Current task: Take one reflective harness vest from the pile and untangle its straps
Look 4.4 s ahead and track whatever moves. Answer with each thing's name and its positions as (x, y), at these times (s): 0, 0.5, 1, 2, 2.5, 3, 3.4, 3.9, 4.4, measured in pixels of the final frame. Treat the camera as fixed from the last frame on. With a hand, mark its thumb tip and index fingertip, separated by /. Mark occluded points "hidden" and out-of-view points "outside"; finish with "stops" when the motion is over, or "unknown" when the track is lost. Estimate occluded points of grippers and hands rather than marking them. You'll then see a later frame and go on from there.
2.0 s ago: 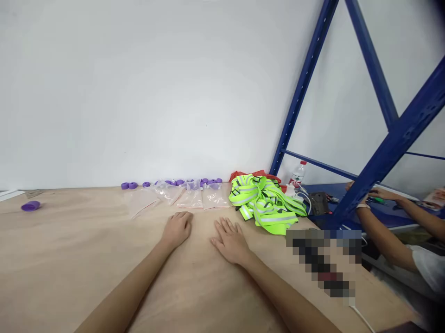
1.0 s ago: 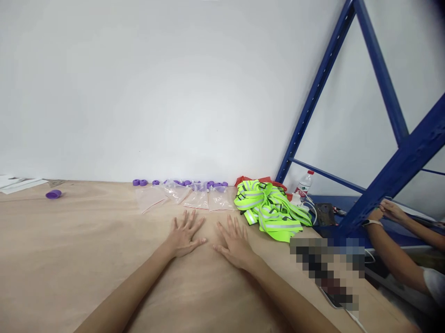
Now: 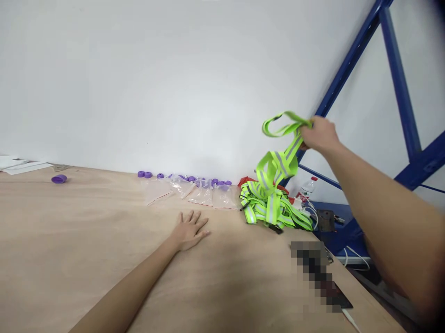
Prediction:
neon green reflective harness vest: (278, 165) (250, 152) (222, 213) (208, 242) (205, 244) (207, 232) (205, 236) (209, 234) (215, 239)
left hand: (210, 231)/(208, 218) (208, 218)/(200, 194) (206, 209)/(214, 213) (194, 239)/(200, 213) (193, 234)/(197, 215) (188, 221)/(187, 212) (182, 215)/(181, 214) (183, 211)/(182, 213) (195, 223)/(195, 215)
right hand: (302, 128)/(300, 129) (286, 103)/(281, 102) (255, 176)/(253, 173) (249, 215)/(245, 214) (224, 239)/(219, 231) (232, 230)/(231, 229) (235, 227)/(240, 232) (231, 235)/(238, 244) (231, 254)/(236, 255)

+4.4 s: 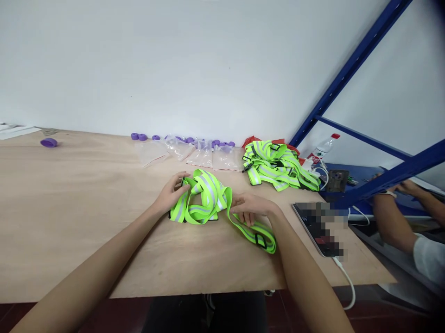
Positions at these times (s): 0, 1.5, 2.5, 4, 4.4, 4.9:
neon green reflective harness vest: (210, 199) (201, 196) (204, 203) (211, 201) stops
left hand: (190, 185)/(191, 176) (181, 181)/(186, 182) (195, 198)/(198, 198) (192, 195)/(198, 183) (195, 201)/(207, 191) (194, 199)/(205, 190)
right hand: (227, 213)/(233, 213) (219, 195)/(210, 186) (217, 199)/(209, 193) (225, 192)/(222, 189) (221, 194)/(212, 184) (223, 190)/(219, 190)

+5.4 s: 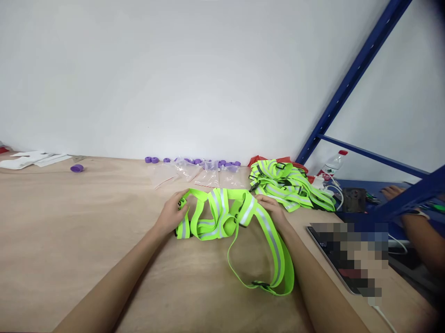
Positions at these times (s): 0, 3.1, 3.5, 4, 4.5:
neon green reflective harness vest: (226, 217) (223, 222) (218, 223) (215, 224) (216, 228)
left hand: (188, 202)/(191, 189) (186, 249)/(193, 239) (192, 209)/(190, 208) (196, 217)/(202, 211) (198, 213)/(200, 219)

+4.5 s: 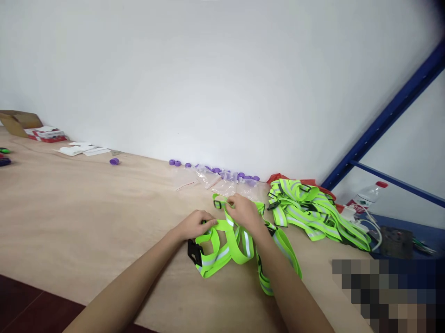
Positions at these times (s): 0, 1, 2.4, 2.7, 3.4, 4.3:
neon green reflective harness vest: (233, 240) (254, 225) (229, 213) (250, 204) (280, 215) (275, 233)
left hand: (218, 221)/(217, 228) (247, 198)/(247, 194) (222, 131)/(219, 137) (235, 139)/(227, 148) (272, 182)/(267, 186) (236, 168)/(229, 177)
right hand: (228, 204)/(227, 207) (263, 176)/(264, 182) (223, 215)/(223, 215) unknown

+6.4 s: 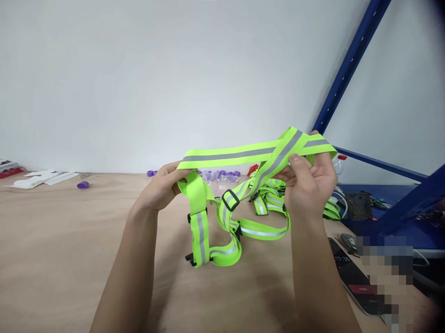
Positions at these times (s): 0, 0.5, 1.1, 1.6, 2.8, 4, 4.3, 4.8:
neon green reflective harness vest: (236, 194) (235, 196) (240, 199) (232, 195) (200, 193) (200, 193) (209, 203) (224, 187)
left hand: (194, 169)/(195, 172) (199, 155)/(217, 182) (208, 161)/(221, 192) (191, 149)/(214, 176) (163, 142)/(199, 137) (190, 149)/(193, 144) (205, 157)/(210, 159) (236, 183)/(238, 175)
right hand: (291, 152)/(308, 131) (278, 155)/(289, 136) (281, 154)/(290, 136) (264, 157)/(266, 144) (199, 229)/(197, 208) (203, 210)/(200, 192) (215, 194)/(210, 185) (243, 174)/(242, 164)

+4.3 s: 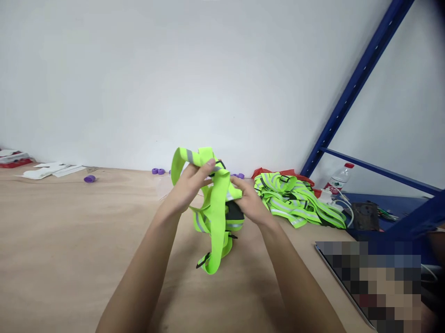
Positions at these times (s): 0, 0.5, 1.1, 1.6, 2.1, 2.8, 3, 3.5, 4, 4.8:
neon green reflective harness vest: (217, 203) (232, 188) (224, 187) (208, 178) (188, 190) (189, 195) (191, 196) (196, 198) (203, 199) (202, 204)
left hand: (217, 157)/(220, 160) (245, 185)/(247, 177) (187, 150)/(200, 154) (140, 138)/(140, 158) (135, 137)/(142, 155) (135, 135)/(144, 149) (147, 144)/(156, 135) (176, 153)/(170, 134) (184, 157)/(165, 132) (172, 146)/(172, 154)
right hand: (223, 195)/(217, 185) (251, 176)/(251, 167) (267, 181)/(261, 171) (268, 179)/(263, 173) (259, 196)/(259, 201) (258, 187)/(272, 191) (263, 183)/(273, 189) (290, 172)/(285, 169) (300, 164)/(297, 165) (299, 165)/(304, 168)

